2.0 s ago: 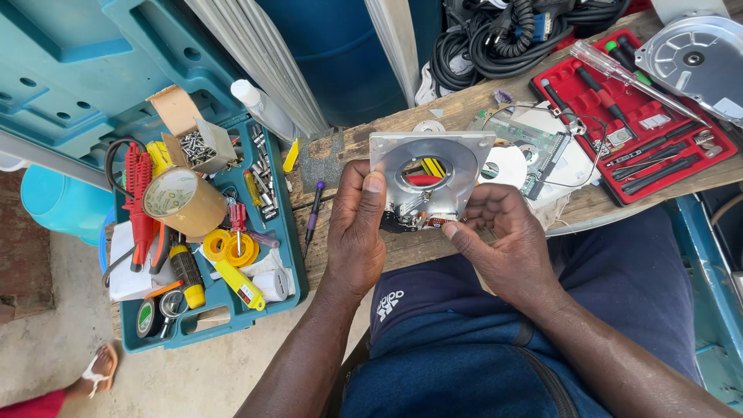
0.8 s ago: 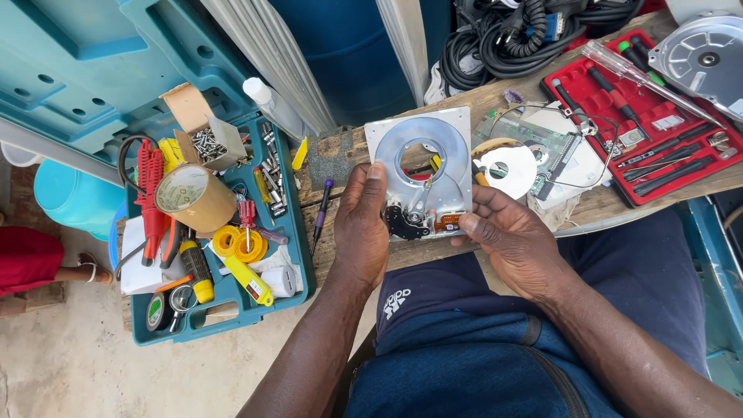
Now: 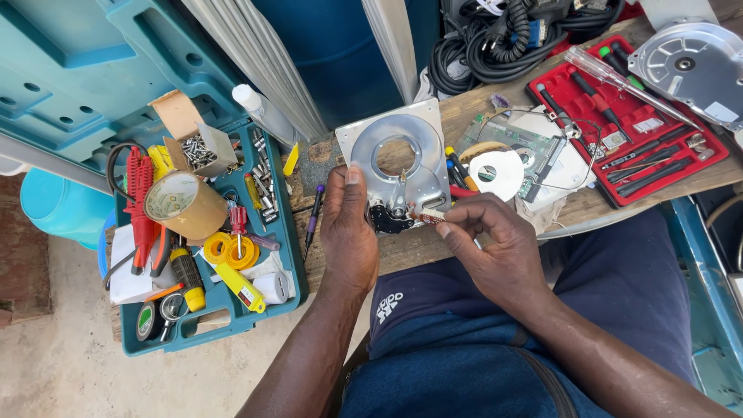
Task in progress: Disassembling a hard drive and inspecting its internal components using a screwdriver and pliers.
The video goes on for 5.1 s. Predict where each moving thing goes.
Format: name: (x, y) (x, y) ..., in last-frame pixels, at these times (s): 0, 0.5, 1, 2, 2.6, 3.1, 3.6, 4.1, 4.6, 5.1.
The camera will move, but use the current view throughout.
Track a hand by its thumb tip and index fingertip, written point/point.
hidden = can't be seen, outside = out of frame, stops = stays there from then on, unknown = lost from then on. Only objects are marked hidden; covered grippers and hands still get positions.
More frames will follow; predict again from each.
open silver hard drive chassis: (396, 166) (409, 168) (414, 172) (415, 177) (418, 182) (423, 182) (441, 189) (454, 192) (424, 198) (432, 181)
left hand: (359, 169)/(367, 160) (365, 175)/(382, 178) (370, 175)/(387, 181) (369, 174)/(389, 181) (371, 177)/(390, 182) (375, 174)/(393, 182) (389, 186)/(409, 192) (397, 194)/(415, 197) (380, 172)/(396, 170) (423, 210)/(423, 193)
right hand: (440, 225)/(448, 213) (457, 215)/(456, 207) (460, 214)/(458, 212) (452, 216)/(449, 207) (451, 222)/(474, 225) (457, 223)/(477, 228) (441, 233)/(443, 212) (444, 231)/(447, 215) (447, 230)/(436, 225) (444, 221)/(439, 206)

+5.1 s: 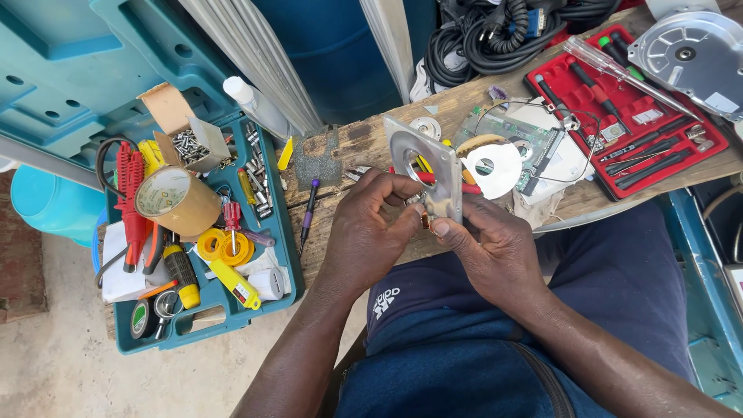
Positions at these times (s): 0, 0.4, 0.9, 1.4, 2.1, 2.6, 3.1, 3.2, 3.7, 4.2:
open silver hard drive chassis: (426, 174) (420, 178) (416, 182) (418, 193) (421, 197) (419, 197) (407, 201) (400, 201) (359, 197) (395, 212)
left hand: (417, 203)/(418, 186) (400, 196)/(401, 185) (401, 213)/(405, 219) (403, 228)/(396, 236) (388, 234)/(390, 235) (400, 220)/(406, 206) (390, 211)/(397, 202) (386, 210)/(393, 199) (353, 209)/(351, 199) (376, 220)/(374, 213)
right hand: (439, 214)/(434, 200) (427, 223)/(429, 195) (424, 233)/(432, 202) (409, 250)/(426, 238) (409, 249)/(421, 244) (400, 251)/(415, 246) (390, 259)/(408, 247) (391, 261)/(409, 247) (458, 165)/(462, 156) (415, 157)/(439, 162)

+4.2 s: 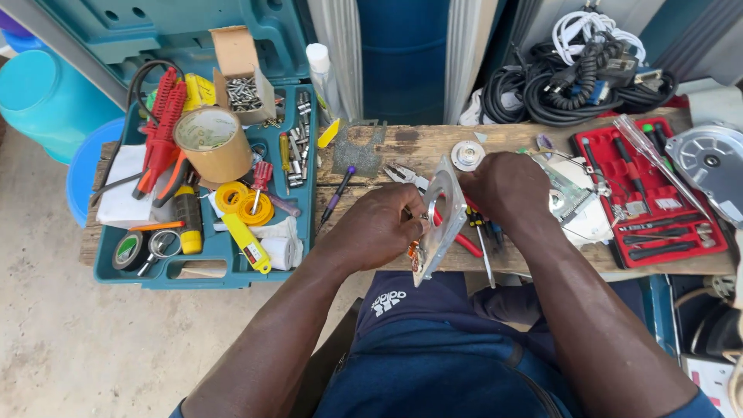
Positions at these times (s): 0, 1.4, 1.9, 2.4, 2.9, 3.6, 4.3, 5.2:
open silver hard drive chassis: (439, 221) (432, 219) (418, 222) (416, 225) (415, 225) (418, 225) (419, 226) (430, 228)
large yellow and black screwdriver: (475, 219) (540, 153) (529, 206) (494, 221) (484, 226) (489, 226) (489, 245) (534, 259)
left hand: (418, 222)/(418, 215) (418, 222)/(410, 220) (414, 225)/(397, 217) (420, 221)/(405, 227) (415, 218)/(402, 225) (407, 212)/(397, 219) (412, 212)/(397, 224) (409, 244)/(435, 217)
right hand: (461, 176)/(479, 188) (577, 105)/(588, 92) (579, 168)/(588, 160) (528, 198)/(547, 187) (510, 209)/(530, 194) (489, 216)/(505, 204) (482, 257)/(486, 237) (552, 253)/(559, 249)

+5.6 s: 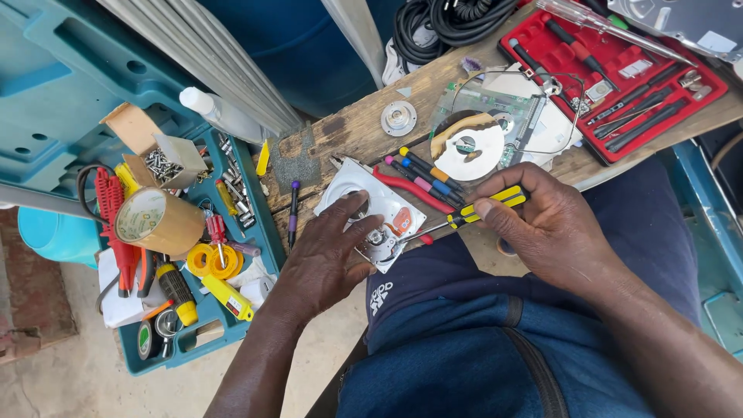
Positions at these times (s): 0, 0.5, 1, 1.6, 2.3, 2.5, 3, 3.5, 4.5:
open silver hard drive chassis: (371, 215) (369, 215) (358, 207) (338, 206) (348, 204) (348, 201) (348, 202) (346, 203) (347, 211)
large yellow and black screwdriver: (462, 216) (469, 222) (477, 208) (463, 206) (482, 181) (475, 188) (453, 199) stops
left hand: (373, 272)/(381, 221) (388, 266)/(380, 223) (384, 264)/(375, 222) (380, 241)/(360, 207) (386, 215)/(361, 186) (389, 201)/(362, 186) (382, 210)/(363, 197) (378, 209)/(362, 198) (339, 213)/(354, 179)
right hand: (476, 207)/(481, 198) (485, 229)/(470, 210) (487, 208)/(493, 185) (482, 212)/(493, 197) (507, 184)/(501, 162) (498, 189)/(492, 170) (467, 211)/(460, 188) (460, 216)/(449, 197) (464, 219)/(459, 195)

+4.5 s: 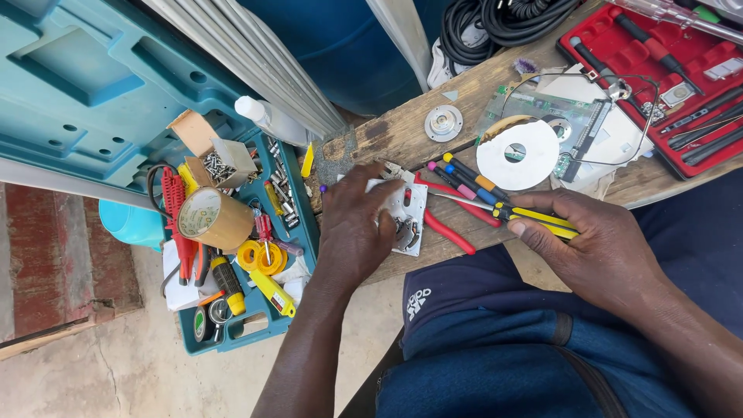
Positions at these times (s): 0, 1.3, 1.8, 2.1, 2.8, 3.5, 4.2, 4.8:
open silver hard drive chassis: (392, 215) (374, 223) (376, 220) (382, 217) stops
large yellow and black screwdriver: (506, 212) (457, 218) (443, 204) (533, 167) (513, 204) (736, 82) (693, 64) (517, 200)
left hand: (384, 216)/(400, 183) (358, 211)/(371, 191) (364, 209)/(378, 190) (367, 210)/(380, 189) stops
right hand: (516, 228)/(511, 203) (435, 237)/(451, 202) (416, 223)/(443, 181) (520, 186)/(534, 160) (513, 217)/(508, 189) (696, 103)/(734, 71) (666, 77)/(688, 44) (506, 211)/(504, 188)

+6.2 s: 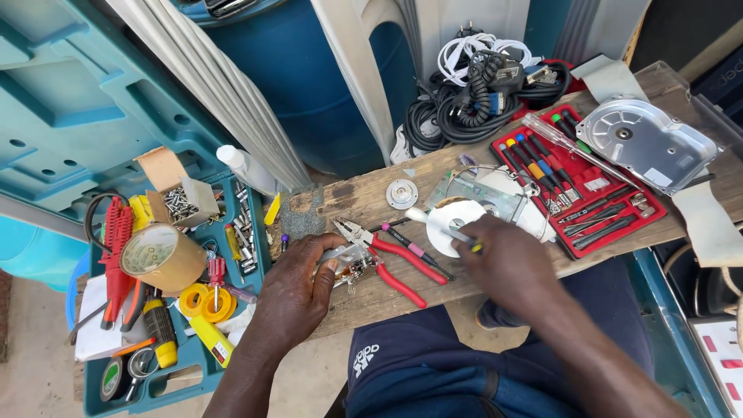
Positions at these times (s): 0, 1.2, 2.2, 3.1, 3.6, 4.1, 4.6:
open silver hard drive chassis: (344, 261) (340, 265) (383, 260) (542, 294) (621, 348) (599, 348) (617, 356)
large yellow and black screwdriver: (472, 244) (440, 263) (605, 177) (693, 363) outside outside outside
grey metal box component with label: hidden hidden hidden (609, 372) (609, 372) (619, 381) (682, 409)
left hand: (331, 264)/(342, 242) (311, 271)/(338, 231) (370, 237)/(370, 225) (537, 265)/(534, 260) (626, 315)/(617, 316) (601, 315)/(598, 314) (617, 321)/(615, 320)
right hand: (456, 244)/(458, 239) (430, 263)/(435, 256) (579, 173)/(593, 163) (676, 329)/(651, 337) outside outside outside

